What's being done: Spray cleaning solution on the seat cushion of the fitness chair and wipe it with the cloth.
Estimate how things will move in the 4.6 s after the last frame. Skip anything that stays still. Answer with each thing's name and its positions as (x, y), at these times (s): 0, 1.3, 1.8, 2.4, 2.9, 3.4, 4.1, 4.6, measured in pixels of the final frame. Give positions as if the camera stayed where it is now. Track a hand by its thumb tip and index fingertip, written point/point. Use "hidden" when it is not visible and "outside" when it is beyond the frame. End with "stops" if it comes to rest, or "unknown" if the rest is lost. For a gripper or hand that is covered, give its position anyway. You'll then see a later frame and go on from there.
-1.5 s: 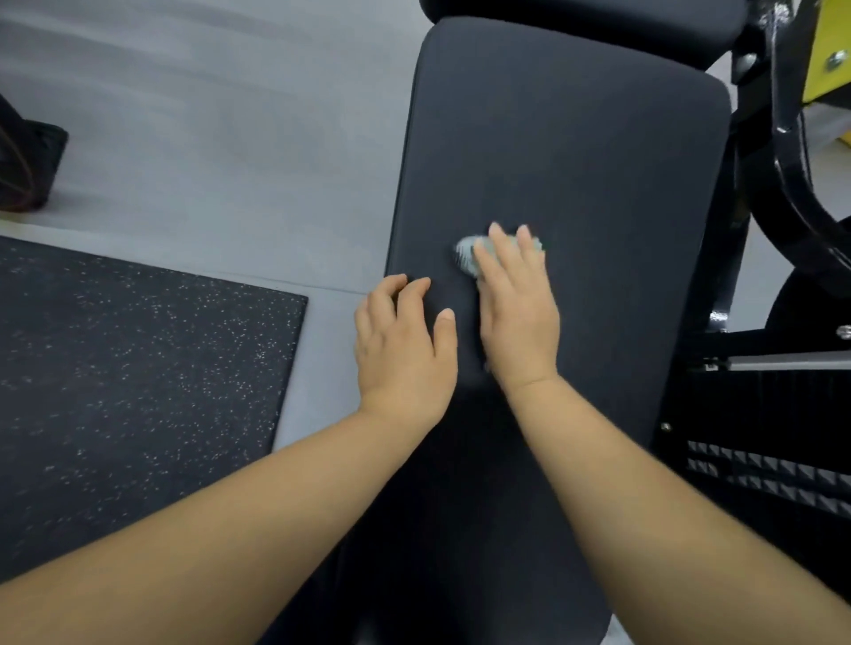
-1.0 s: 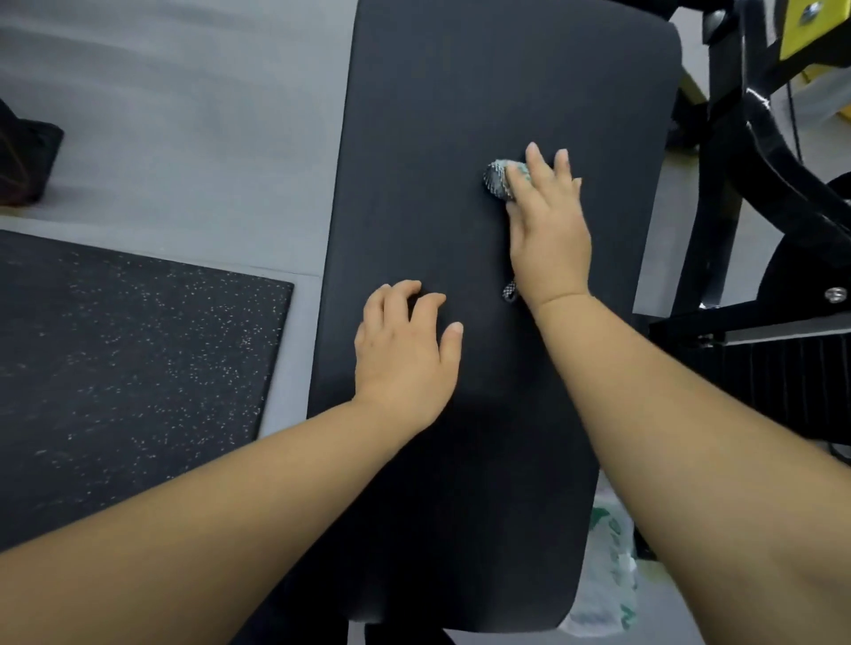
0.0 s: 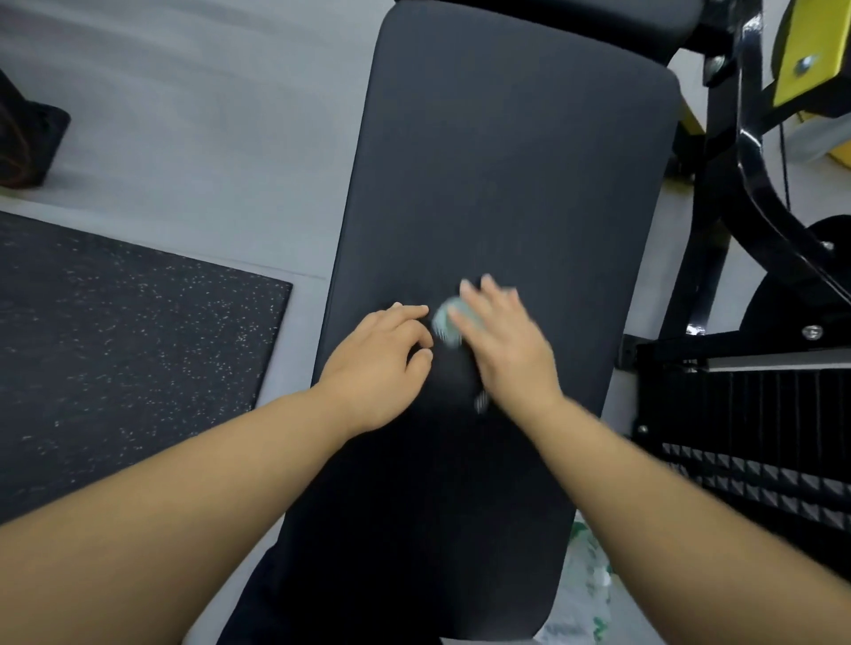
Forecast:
teal cleaning cloth: (460, 319) (549, 382) (469, 452) (347, 397) (343, 336) (375, 426) (417, 550) (399, 492)
left hand: (426, 343)/(435, 342) (513, 420)/(506, 372) (412, 402)/(401, 353) (297, 401)/(325, 399) (268, 386)/(307, 396) (303, 458)/(317, 426) (375, 554)/(372, 509) (342, 544)/(345, 504)
right hand: (482, 319)/(460, 300) (561, 401)/(540, 365) (494, 477)/(459, 441) (383, 419)/(336, 393) (346, 375)/(331, 326) (351, 454)/(367, 412) (422, 598)/(400, 556) (406, 533)/(391, 492)

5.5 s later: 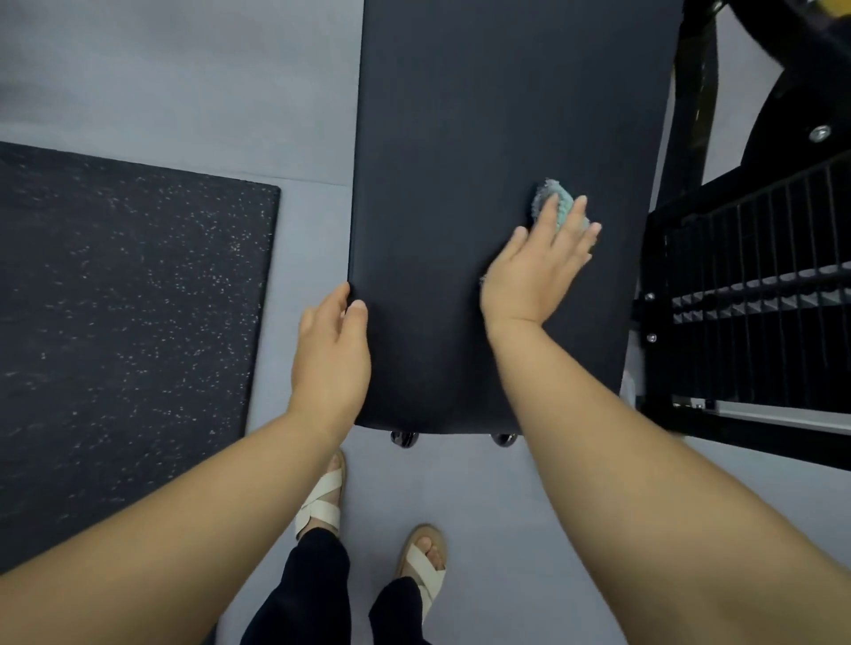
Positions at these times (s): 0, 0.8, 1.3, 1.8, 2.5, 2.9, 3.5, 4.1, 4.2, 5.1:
teal cleaning cloth: (557, 207) (376, 354) (597, 363) (463, 423) (333, 477) (362, 365) (552, 401) (571, 428) (607, 358) (516, 488)
left hand: (352, 298)/(350, 273) (323, 329)/(333, 312) (470, 433)/(446, 383) (372, 434)/(340, 393) (314, 401)/(339, 396) (316, 393)/(336, 374) (470, 460)/(449, 412) (549, 444)/(527, 400) (552, 432)/(530, 394) (517, 470)/(511, 462)
right hand: (527, 228)/(562, 193) (372, 398)/(342, 361) (577, 391)/(592, 355) (498, 424)/(503, 430) (329, 454)/(320, 449) (370, 401)/(331, 378) (592, 428)/(538, 413) (582, 453)/(559, 431) (616, 389)/(601, 360) (539, 449)/(542, 442)

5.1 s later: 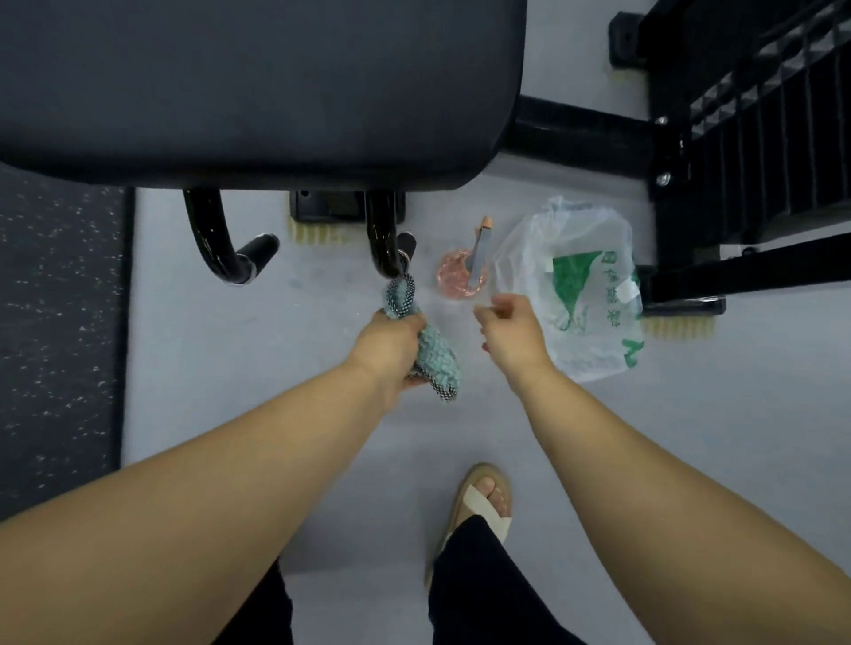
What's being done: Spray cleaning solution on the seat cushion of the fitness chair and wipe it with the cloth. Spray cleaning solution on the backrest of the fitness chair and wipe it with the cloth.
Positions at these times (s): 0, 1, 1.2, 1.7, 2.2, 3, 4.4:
teal cleaning cloth: (425, 346) hidden hidden hidden hidden hidden outside
pink spray bottle: (464, 269) (507, 249) hidden hidden hidden hidden outside

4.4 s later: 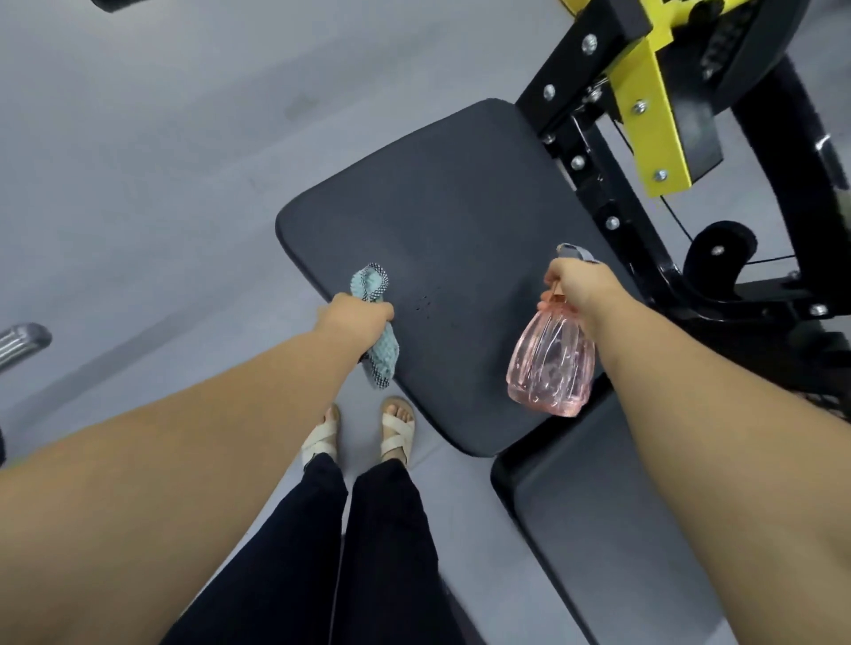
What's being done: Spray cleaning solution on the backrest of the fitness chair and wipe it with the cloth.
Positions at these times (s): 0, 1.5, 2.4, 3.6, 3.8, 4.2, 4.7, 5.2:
teal cleaning cloth: (376, 326) (393, 379) (403, 289) (569, 201) (558, 207) (554, 208) (552, 196) (505, 190)
pink spray bottle: (556, 346) (542, 400) (532, 304) (665, 195) (654, 175) (644, 156) stops
left hand: (387, 309)/(363, 312) (416, 365)/(402, 360) (422, 271)/(407, 273) (597, 184)/(577, 175) (583, 187)/(560, 182) (575, 186)/(557, 177) (560, 173)/(563, 176) (461, 172)/(449, 148)
right hand: (548, 280)/(547, 277) (520, 332)/(516, 323) (527, 229)/(526, 230) (663, 177)/(678, 174) (651, 153)/(672, 154) (632, 141)/(656, 143) (603, 167)/(596, 174) (511, 184)/(525, 168)

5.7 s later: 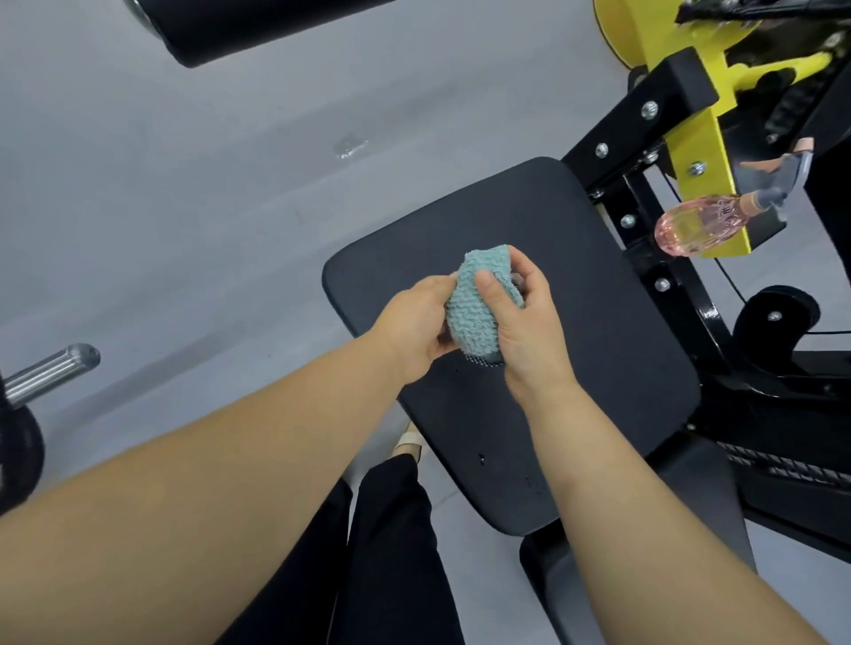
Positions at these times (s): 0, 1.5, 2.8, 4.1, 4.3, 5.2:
teal cleaning cloth: (479, 303) (363, 253) (564, 241) (502, 176) (545, 152) (591, 230)
left hand: (467, 278)/(480, 285) (354, 310)/(332, 271) (428, 289)/(425, 258) (463, 272)/(439, 228) (464, 272)/(440, 228) (464, 273)/(449, 230)
right hand: (473, 271)/(496, 253) (359, 262)/(360, 254) (556, 246)/(552, 239) (503, 186)/(494, 177) (538, 159)/(535, 152) (585, 242)/(582, 226)

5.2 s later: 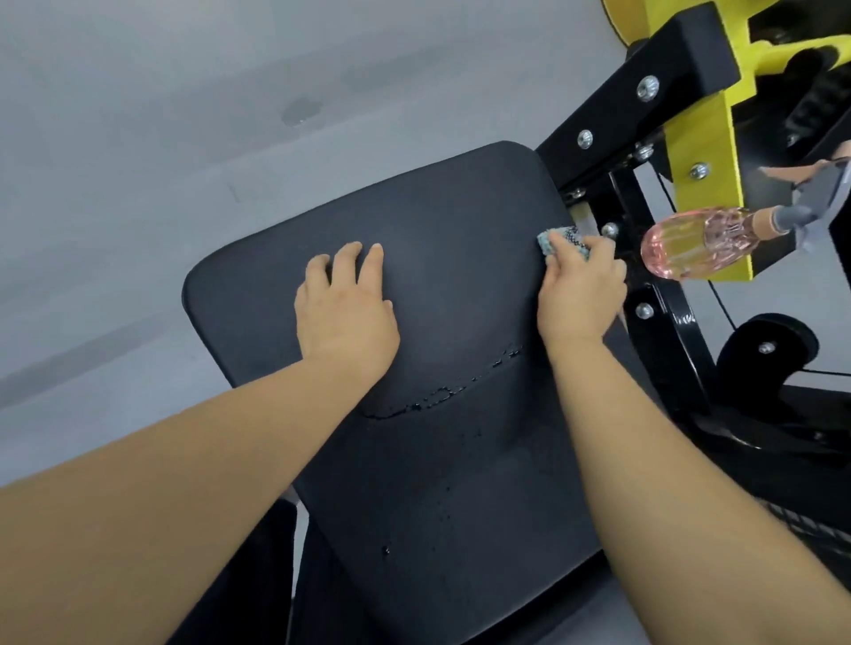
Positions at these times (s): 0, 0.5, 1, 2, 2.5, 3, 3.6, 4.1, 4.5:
teal cleaning cloth: (561, 242) (571, 319) (588, 391) (666, 445) (579, 521) (496, 504) (496, 448) (471, 390) (387, 367)
left hand: (383, 293)/(367, 233) (324, 380)/(340, 340) (343, 434)/(362, 395) (423, 523)/(442, 464) (371, 508)/(403, 465) (261, 495)/(314, 446) (231, 441)/(266, 385) (202, 412)/(247, 349) (183, 403)/(243, 349)
right hand: (552, 257)/(550, 236) (559, 336)/(559, 315) (572, 407)/(578, 382) (653, 455)/(653, 428) (566, 540)/(569, 511) (484, 526)/(488, 498) (482, 464)/(495, 439) (461, 406)/(472, 384) (379, 382)/(384, 362)

